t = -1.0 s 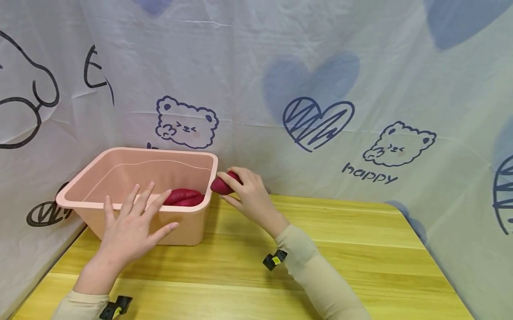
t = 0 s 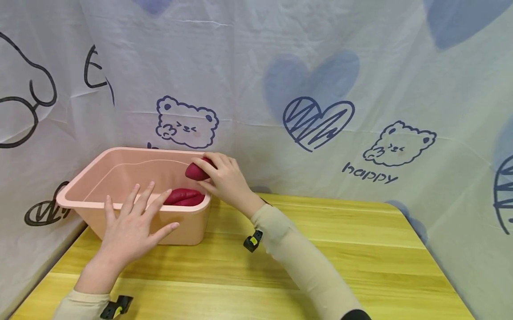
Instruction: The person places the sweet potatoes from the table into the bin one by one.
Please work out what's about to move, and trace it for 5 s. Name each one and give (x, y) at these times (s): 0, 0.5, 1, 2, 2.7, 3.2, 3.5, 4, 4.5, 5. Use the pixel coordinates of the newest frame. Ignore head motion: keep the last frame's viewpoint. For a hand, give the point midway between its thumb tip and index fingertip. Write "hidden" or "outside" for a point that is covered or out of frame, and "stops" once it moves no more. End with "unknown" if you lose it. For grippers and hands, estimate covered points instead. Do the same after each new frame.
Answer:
purple-red sweet potato: (200, 170) (191, 168) (187, 168) (184, 170) (185, 175) (189, 186) stops
right hand: (197, 171) (187, 170) (183, 169) (181, 170) (182, 169) (183, 168) (185, 167) (194, 162) (202, 165) (215, 172)

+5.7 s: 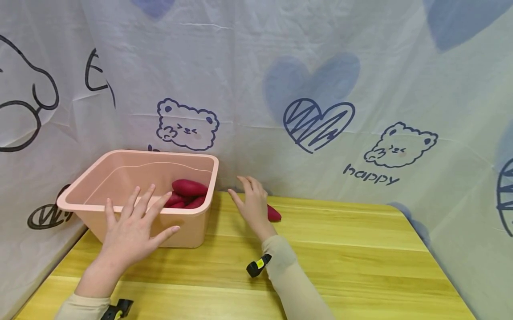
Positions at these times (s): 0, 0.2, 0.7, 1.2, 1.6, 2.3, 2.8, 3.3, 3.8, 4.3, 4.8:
purple-red sweet potato: (271, 212) (271, 212) (271, 212) (271, 212) (271, 212) (262, 210) (262, 211) (262, 207) (262, 202) (261, 198) (259, 194)
right hand: (233, 182) (235, 185) (241, 191) (247, 195) (249, 198) (252, 201) (253, 202) (253, 200) (253, 196) (253, 192) (251, 189)

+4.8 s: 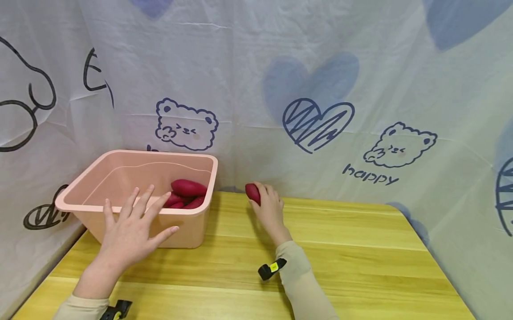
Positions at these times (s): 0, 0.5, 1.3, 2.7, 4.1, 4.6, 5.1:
purple-red sweet potato: (256, 196) (251, 193) (241, 182) hidden (178, 176) (178, 178) (180, 203)
right hand: (250, 189) (245, 186) (236, 176) unknown

